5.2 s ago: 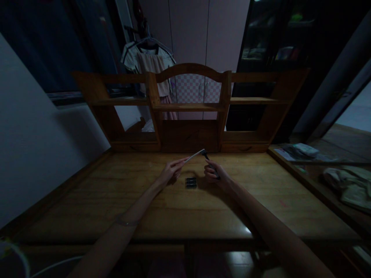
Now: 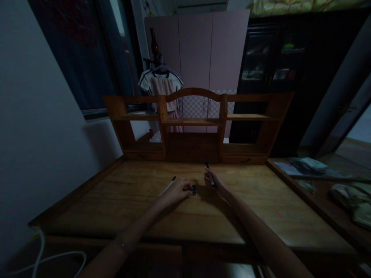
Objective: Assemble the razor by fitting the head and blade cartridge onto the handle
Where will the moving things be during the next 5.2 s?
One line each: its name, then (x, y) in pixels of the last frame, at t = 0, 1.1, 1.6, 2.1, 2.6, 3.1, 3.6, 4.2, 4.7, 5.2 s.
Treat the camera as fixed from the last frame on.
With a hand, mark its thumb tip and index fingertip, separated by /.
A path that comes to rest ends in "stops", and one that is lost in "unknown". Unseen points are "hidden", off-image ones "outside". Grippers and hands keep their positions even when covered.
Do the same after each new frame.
black and silver razor handle: (210, 176) hidden hidden (215, 172) (205, 171) (204, 172) (205, 172) (205, 172) (205, 172) (203, 173)
razor blade cartridge: (193, 193) (191, 189) (194, 180) (197, 172) (190, 169) (191, 170) (191, 171) stops
left hand: (192, 192)/(192, 190) (193, 184)/(190, 184) (204, 192)/(202, 189) (198, 173)/(199, 173) (190, 169)/(192, 167) stops

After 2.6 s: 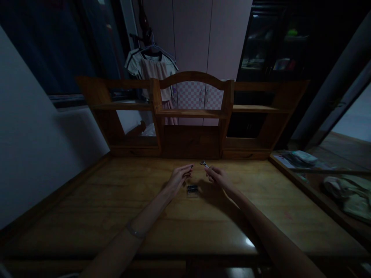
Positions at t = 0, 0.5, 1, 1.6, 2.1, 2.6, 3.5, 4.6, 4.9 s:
black and silver razor handle: (209, 170) (208, 171) (208, 172) (209, 172) (209, 171) (206, 173) (205, 178) stops
razor blade cartridge: (191, 168) (192, 169) (192, 170) (192, 171) (192, 173) (193, 173) (196, 174) stops
left hand: (191, 169)/(194, 165) (192, 169)/(193, 167) (192, 169)/(193, 166) (192, 169)/(193, 167) (192, 170)/(194, 168) (193, 170)/(195, 166) (195, 174)/(198, 170) (196, 174)/(200, 168) (197, 175)/(200, 169)
right hand: (207, 169)/(208, 176) (208, 168)/(209, 178) (208, 168)/(209, 178) (208, 169)/(209, 178) (209, 168)/(209, 178) (205, 172)/(207, 181) (203, 176)/(207, 185) (205, 177)/(211, 186) (206, 177)/(212, 187)

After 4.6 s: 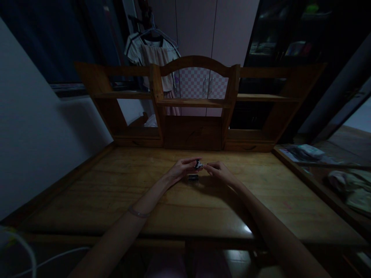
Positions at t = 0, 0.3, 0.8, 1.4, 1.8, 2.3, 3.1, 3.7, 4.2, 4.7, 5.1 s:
right hand: (205, 166)/(211, 175) (206, 166)/(212, 176) (206, 168)/(212, 179) (205, 169)/(210, 180) (204, 168)/(209, 178) (205, 168)/(209, 177) (204, 168)/(208, 177) (206, 169)/(208, 170) (208, 168)/(208, 169) stops

